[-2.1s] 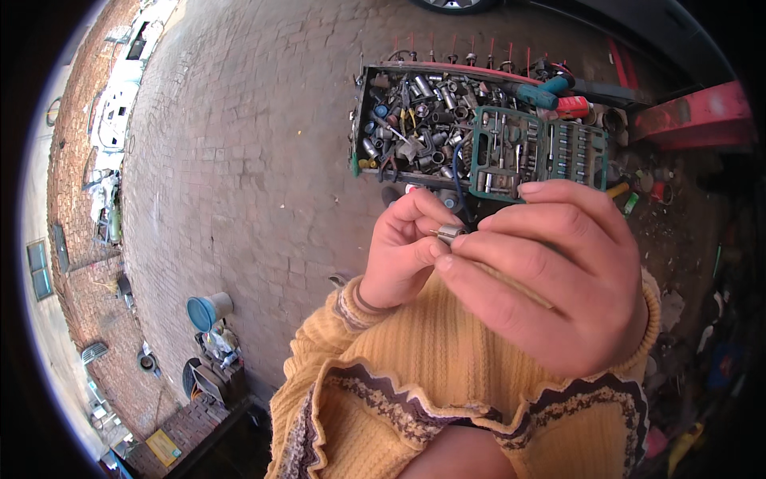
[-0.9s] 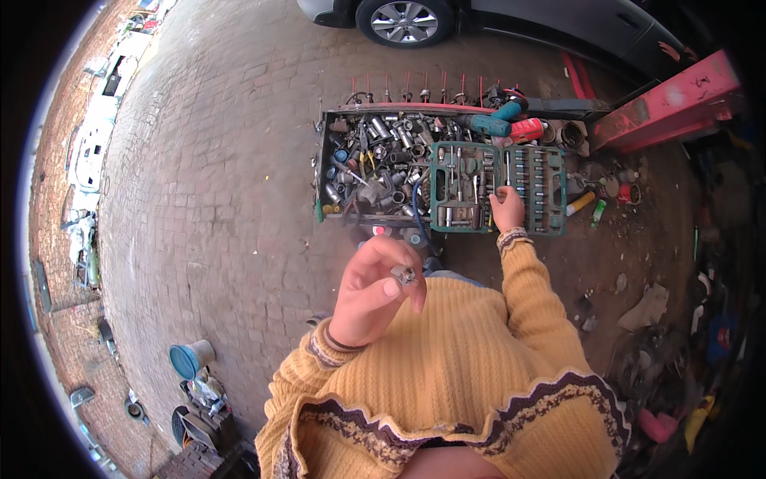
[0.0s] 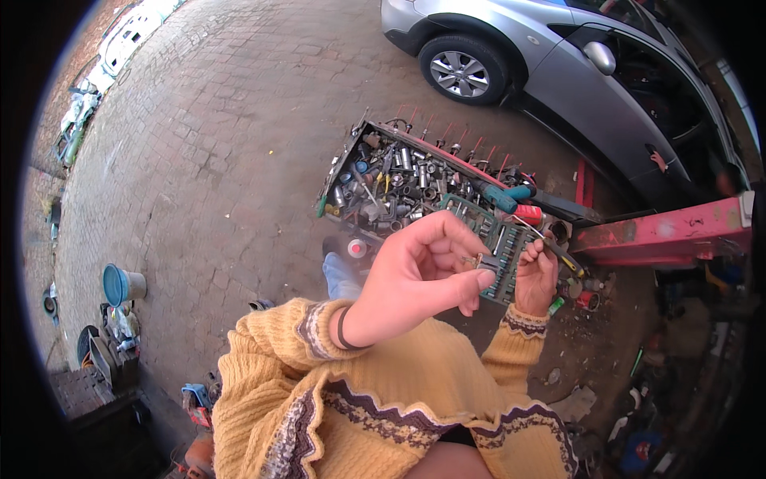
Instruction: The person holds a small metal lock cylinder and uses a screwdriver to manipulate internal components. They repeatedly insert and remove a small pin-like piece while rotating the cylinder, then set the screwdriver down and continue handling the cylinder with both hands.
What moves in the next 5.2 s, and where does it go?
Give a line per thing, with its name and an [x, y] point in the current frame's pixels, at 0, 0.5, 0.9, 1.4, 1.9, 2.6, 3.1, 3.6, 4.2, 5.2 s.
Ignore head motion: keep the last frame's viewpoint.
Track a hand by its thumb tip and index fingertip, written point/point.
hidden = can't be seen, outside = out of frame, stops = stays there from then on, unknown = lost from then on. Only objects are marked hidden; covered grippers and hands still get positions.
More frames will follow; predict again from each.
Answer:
small metal lock cylinder: [488, 262] [511, 313] [505, 323] [501, 333] [486, 332] [481, 322] [484, 329] [489, 319] [490, 310] [487, 305]
bent-tip screwdriver with black and yellow handle: [553, 247] [552, 308] [547, 309] [533, 306] [532, 314] [553, 333] [552, 371] [564, 369] [540, 368] [603, 353]
left hand: [484, 282]/[476, 256] [493, 333]/[498, 307] [499, 337]/[520, 304] [489, 338]/[511, 313] [479, 339]/[500, 312] [475, 336]/[494, 308] [475, 338]/[497, 312] [476, 334]/[503, 300] [475, 327]/[498, 292] [472, 319]/[487, 290]
right hand: [544, 252]/[546, 233] [514, 310]/[553, 307] [515, 312]/[547, 306] [503, 312]/[533, 301] [503, 316]/[535, 312] [566, 405]/[552, 322] [540, 376]/[548, 351] [541, 367]/[558, 353] [525, 358]/[530, 346] [633, 399]/[600, 336]

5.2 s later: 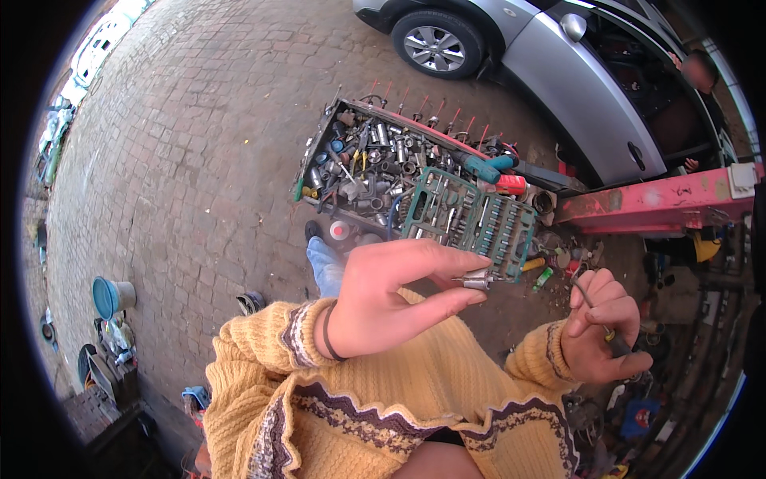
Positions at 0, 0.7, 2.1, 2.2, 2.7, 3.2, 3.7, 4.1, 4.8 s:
small metal lock cylinder: [476, 279] [481, 277] [476, 268] [478, 266] [482, 258] [482, 255] [481, 262] [481, 279] [478, 275]
bent-tip screwdriver with black and yellow handle: [604, 325] [569, 338] [529, 335] [527, 331] [508, 319] [529, 324] [543, 327] [535, 278] [507, 272]
left hand: [461, 295]/[475, 262] [472, 295]/[485, 257] [473, 285]/[474, 254] [474, 283]/[476, 251] [478, 276]/[481, 243] [474, 276]/[482, 240] [474, 283]/[481, 246] [466, 287]/[480, 263] [464, 285]/[474, 261]
right hand: [639, 373]/[600, 307] [570, 407]/[561, 342] [515, 370]/[516, 337] [511, 362]/[512, 336] [499, 336]/[491, 328] [515, 357]/[514, 337] [511, 351]/[517, 342] [489, 298]/[529, 285] [491, 272]/[511, 278]

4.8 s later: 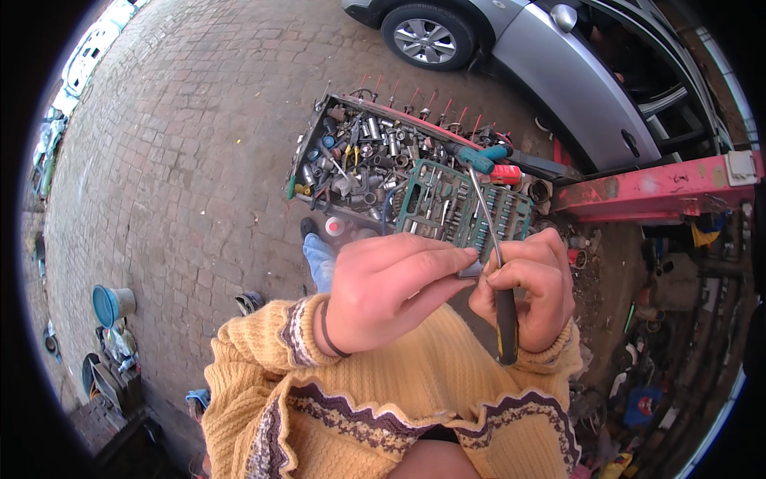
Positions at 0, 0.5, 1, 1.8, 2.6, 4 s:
bent-tip screwdriver with black and yellow handle: [500, 266] [508, 269] [502, 274] [526, 284] [505, 285] [523, 263]
small pin-like metal piece: hidden hidden hidden [480, 289] [477, 261] [490, 270]
left hand: [457, 280]/[466, 256] [460, 285]/[470, 264] [447, 296]/[472, 278] [452, 297]/[466, 266] [456, 283]/[464, 257] [463, 267]/[481, 251]
right hand: [485, 266]/[504, 272] [490, 272]/[510, 278] [491, 275]/[506, 268] [490, 298]/[485, 267] [470, 281]/[486, 257] [494, 269]/[491, 263]

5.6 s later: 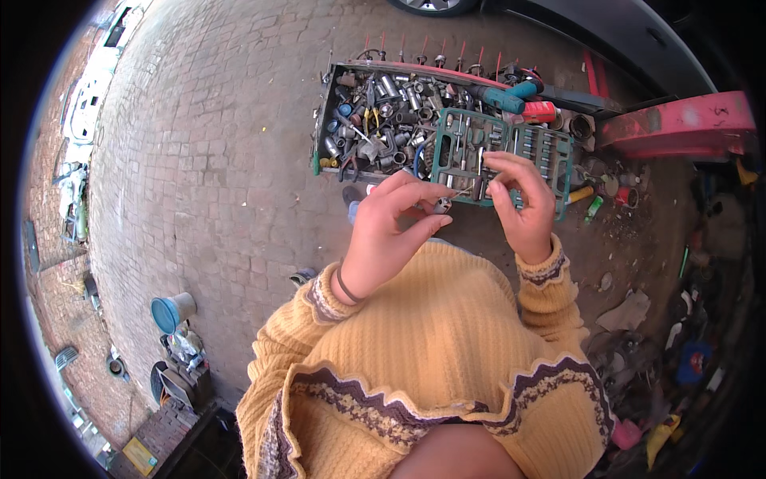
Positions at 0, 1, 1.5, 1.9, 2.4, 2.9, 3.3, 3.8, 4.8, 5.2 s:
small metal lock cylinder: [442, 205] [456, 212] [466, 227] [479, 240] [484, 240] [470, 230] [454, 218] [439, 211] [415, 201] [412, 202]
small pin-like metal piece: [462, 193] [467, 206] hidden hidden hidden hidden hidden [458, 232] hidden hidden
left hand: [439, 221]/[449, 194] [448, 221]/[456, 199] [456, 231]/[454, 220] [461, 242]/[468, 233] [467, 241]/[472, 230] [464, 245]/[473, 221] [443, 227]/[456, 206] [433, 243]/[450, 220] [415, 209]/[420, 196] [408, 205]/[415, 191]
right hand: [493, 186]/[494, 163] [476, 208]/[476, 206] [485, 221]/[479, 230] [500, 235]/[500, 245] [509, 239]/[509, 247] [497, 224]/[486, 227] [484, 206]/[472, 208] [470, 224]/[463, 227] [470, 172]/[470, 171] [484, 167]/[486, 168]

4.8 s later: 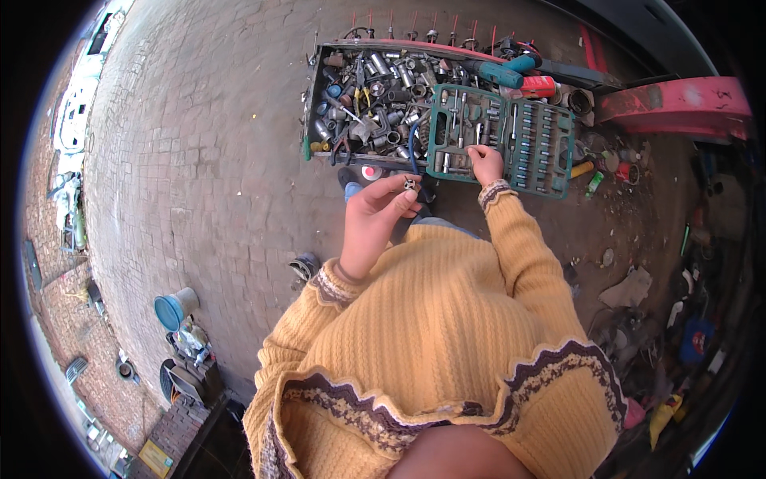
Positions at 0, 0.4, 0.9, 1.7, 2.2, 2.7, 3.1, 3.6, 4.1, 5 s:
small metal lock cylinder: [410, 184] [407, 185] [419, 199] [428, 205] [425, 201] [425, 204] [421, 222] [422, 225] [430, 224] [431, 222]
bent-tip screwdriver with black and yellow handle: hidden hidden hidden [530, 225] [522, 230] [517, 227] [507, 230] [506, 231] [506, 229] [515, 227]
left hand: [411, 193]/[415, 179] [403, 190]/[410, 174] [415, 212]/[422, 183] [436, 229]/[424, 191] [440, 220]/[417, 191] [429, 221]/[415, 193] [421, 230]/[409, 212] [418, 233]/[408, 214] [420, 230]/[414, 209] [417, 229]/[424, 200]
right hand: [468, 149]/[468, 148] [482, 143]/[485, 144] [498, 155]/[508, 156] [535, 237]/[531, 209] [529, 237]/[533, 216] [522, 235]/[528, 214] [511, 240]/[509, 219] [510, 240]/[514, 220] [509, 239]/[510, 217] [516, 238]/[518, 214]

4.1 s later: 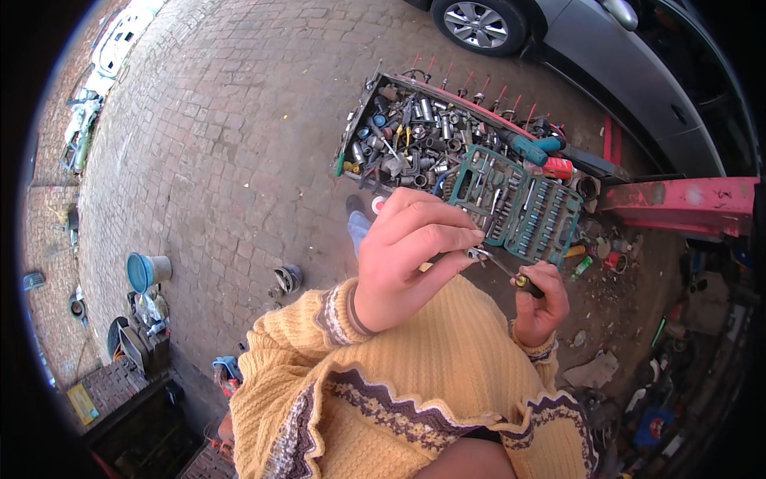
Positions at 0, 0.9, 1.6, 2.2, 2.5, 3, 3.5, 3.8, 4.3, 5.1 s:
small metal lock cylinder: [476, 254] [477, 252] [477, 262] [477, 257] [480, 252] [482, 252] [472, 262] [469, 268] [470, 250] [479, 259]
bent-tip screwdriver with black and yellow handle: [517, 279] [525, 279] [527, 283] [543, 282] [543, 277] [546, 279] [525, 280] [532, 287] [489, 271] [521, 275]
left hand: [462, 259]/[472, 238] [461, 257]/[481, 233] [464, 266]/[483, 244] [459, 264]/[483, 238] [465, 260]/[488, 232] [466, 255]/[488, 231] [463, 266]/[479, 242] [462, 273]/[476, 250] [469, 267]/[474, 235] [466, 259]/[488, 236]
right hand: [517, 288]/[524, 269] [523, 288]/[530, 268] [530, 293]/[523, 272] [545, 292]/[550, 269] [548, 288]/[553, 265] [553, 291]/[557, 268] [536, 295]/[521, 278] [541, 304]/[529, 281] [492, 288]/[482, 267] [520, 286]/[519, 263]

